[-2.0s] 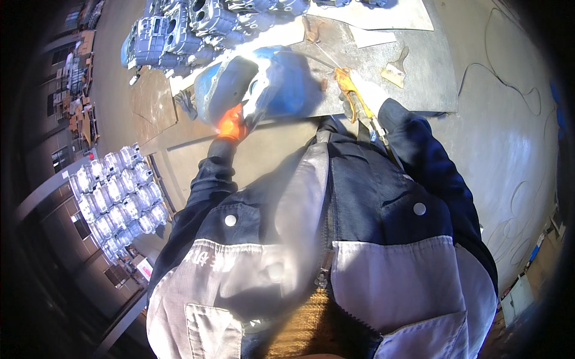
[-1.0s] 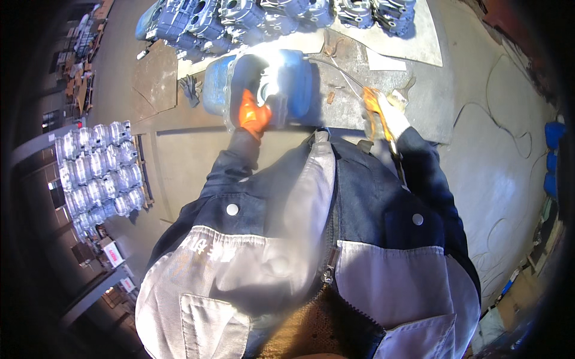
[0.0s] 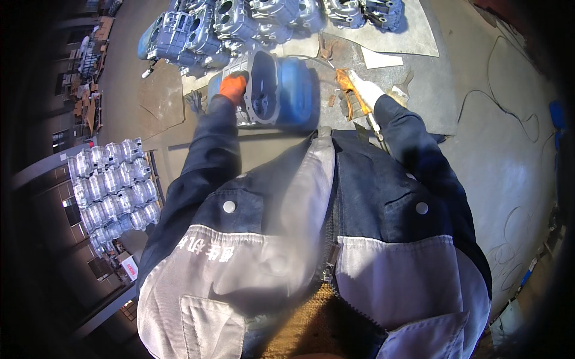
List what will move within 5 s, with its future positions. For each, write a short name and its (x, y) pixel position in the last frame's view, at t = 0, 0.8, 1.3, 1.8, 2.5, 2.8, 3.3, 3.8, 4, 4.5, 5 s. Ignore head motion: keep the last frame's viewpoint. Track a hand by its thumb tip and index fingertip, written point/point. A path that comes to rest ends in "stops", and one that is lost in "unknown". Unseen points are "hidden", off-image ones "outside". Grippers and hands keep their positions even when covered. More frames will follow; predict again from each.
orange air blow gun with long nozzle: (345, 81) (345, 108) (351, 98) (347, 113) (353, 90) (352, 104) (373, 129) (266, 77) (337, 99) (365, 112) (358, 110)
silver cast metal housing: (252, 87) (253, 89) (253, 88) (254, 91) (248, 89) (248, 93) (250, 93) (226, 86) (240, 86) stops
left hand: (243, 87)/(240, 82) (245, 89)/(241, 77) (245, 87)/(241, 77) (223, 98)/(223, 97) (242, 100)/(238, 97) (245, 104)/(240, 108) (240, 106)/(238, 103) (269, 103)/(271, 94) (270, 104)/(272, 95) (253, 102)/(253, 98) (253, 102)/(252, 99)
right hand: (344, 72)/(348, 84) (353, 100)/(346, 109) (355, 94)/(356, 112) (352, 101)/(342, 108) (366, 85)/(349, 91) (358, 102)/(351, 122) (378, 126)/(371, 145) (273, 85)/(288, 95) (343, 107)/(336, 115) (375, 101)/(362, 111) (369, 105)/(354, 111)

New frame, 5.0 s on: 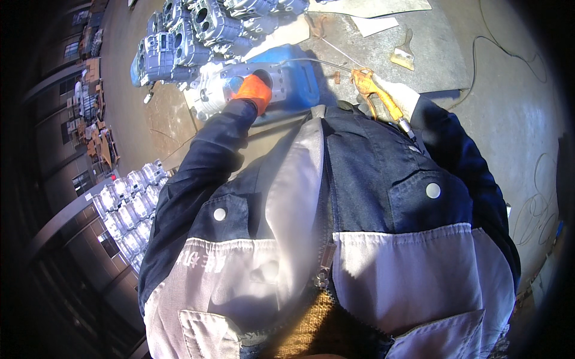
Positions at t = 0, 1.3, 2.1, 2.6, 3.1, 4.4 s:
orange air blow gun with long nozzle: (364, 83) (371, 88) (372, 95) (372, 95) (381, 93) (289, 67)
silver cast metal housing: (235, 87) (236, 87) (236, 89) (235, 89) (235, 91) (229, 104)
left hand: (257, 99)/(254, 97) (256, 99)/(254, 96) (256, 97)/(256, 94) (255, 98)/(254, 95) (249, 101)/(250, 98) (232, 121)/(231, 116)
right hand: (374, 74)/(361, 84) (380, 80)/(365, 88) (383, 86)/(370, 96) (380, 86)/(369, 98) (388, 82)/(374, 92) (284, 64)/(306, 79)

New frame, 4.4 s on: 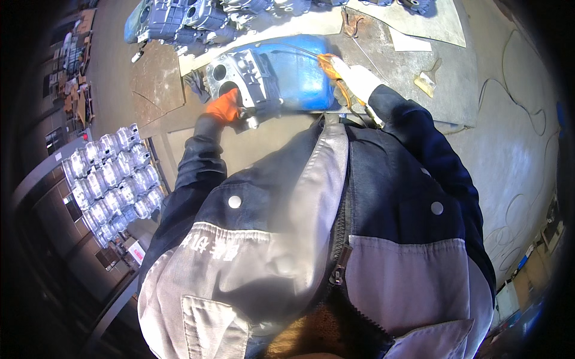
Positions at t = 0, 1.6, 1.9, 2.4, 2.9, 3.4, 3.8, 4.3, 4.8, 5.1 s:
orange air blow gun with long nozzle: (330, 66) (318, 191) (320, 196) (356, 208) (368, 204) (350, 182) (383, 119) (428, 135) (401, 188) (400, 176)
silver cast metal housing: (243, 85) (383, 271) (348, 287) (301, 275) (304, 271) (306, 266) hidden hidden hidden hidden
left hand: (239, 103)/(237, 97) (383, 254)/(382, 256) (354, 271)/(354, 270) (298, 261)/(304, 260) (312, 256)/(312, 257) (318, 218)/(312, 215) (273, 161)/(270, 159) outside outside outside
right hand: (330, 63)/(340, 83) (312, 198)/(313, 188) (326, 198)/(318, 194) (341, 210)/(348, 200) (371, 211)/(368, 200) (361, 187)/(347, 181) (397, 121)/(379, 124) (437, 148)/(426, 128) (413, 195)/(406, 172) (405, 186)/(398, 168)

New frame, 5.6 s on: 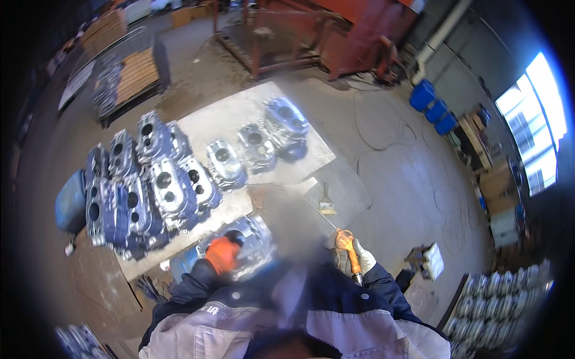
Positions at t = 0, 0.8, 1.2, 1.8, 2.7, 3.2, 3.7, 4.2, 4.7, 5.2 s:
orange air blow gun with long nozzle: (345, 241) (296, 254) (350, 225) (340, 231) (340, 234) (338, 236) (319, 232) (309, 232) (330, 231) (320, 232)
silver cast metal housing: (235, 250) (224, 258) (223, 259) (214, 263) (214, 263) (216, 262) (222, 267) stops
left hand: (239, 260)/(233, 250) (244, 267)/(233, 261) (242, 265)/(230, 262) (237, 269)/(222, 264) (240, 269)/(227, 267) (243, 253)/(222, 251) (243, 300)/(228, 282) (253, 292)/(231, 283) (253, 294)/(235, 287) (254, 295)/(236, 287)
right hand: (355, 238)/(337, 238) (311, 253)/(299, 250) (359, 221)/(352, 235) (347, 225)/(337, 235) (346, 227)/(337, 237) (342, 230)/(335, 240) (326, 225)/(317, 234) (315, 225)/(304, 231) (332, 224)/(325, 231) (322, 226)/(312, 232)

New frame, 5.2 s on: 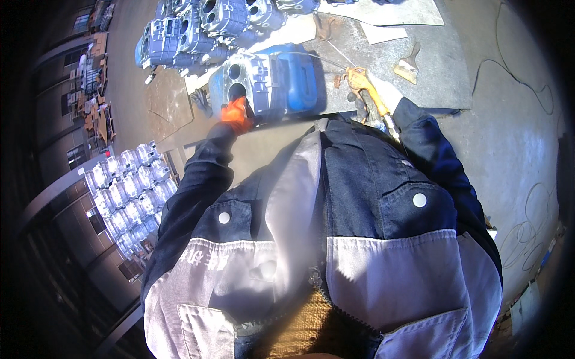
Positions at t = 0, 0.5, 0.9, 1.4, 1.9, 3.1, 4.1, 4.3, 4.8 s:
orange air blow gun with long nozzle: (357, 79) (355, 78) (357, 81) (363, 87) (361, 92) (365, 95) (364, 101) (360, 100) (351, 77)
right hand: (361, 72)/(345, 74) (360, 73)/(348, 74) (366, 75)/(351, 77) (368, 78)/(355, 83) (366, 84)/(351, 86) (373, 86)/(359, 88) (372, 90)/(359, 98) (367, 89)/(355, 97) (359, 68)/(347, 77)

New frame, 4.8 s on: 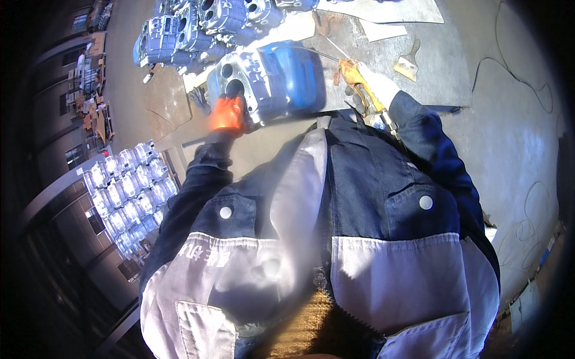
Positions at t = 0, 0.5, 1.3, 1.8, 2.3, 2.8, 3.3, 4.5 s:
orange air blow gun with long nozzle: (350, 73) (386, 103) (360, 89) (292, 36) (368, 86) (353, 85) (353, 85) (353, 95)
silver cast metal housing: (252, 85) (246, 82) (245, 78) (225, 76) (230, 85) stops
left hand: (247, 115)/(238, 102) (256, 87)/(241, 77) (246, 93)/(245, 85) (245, 85)/(241, 78) (254, 96)/(255, 94) (248, 98)/(250, 95) stops
right hand: (359, 63)/(347, 73) (391, 96)/(380, 103) (366, 100)/(368, 106) (301, 44)/(300, 58) (374, 77)/(358, 80) (361, 78)/(348, 80) (363, 78)/(348, 84) (363, 86)/(347, 91)

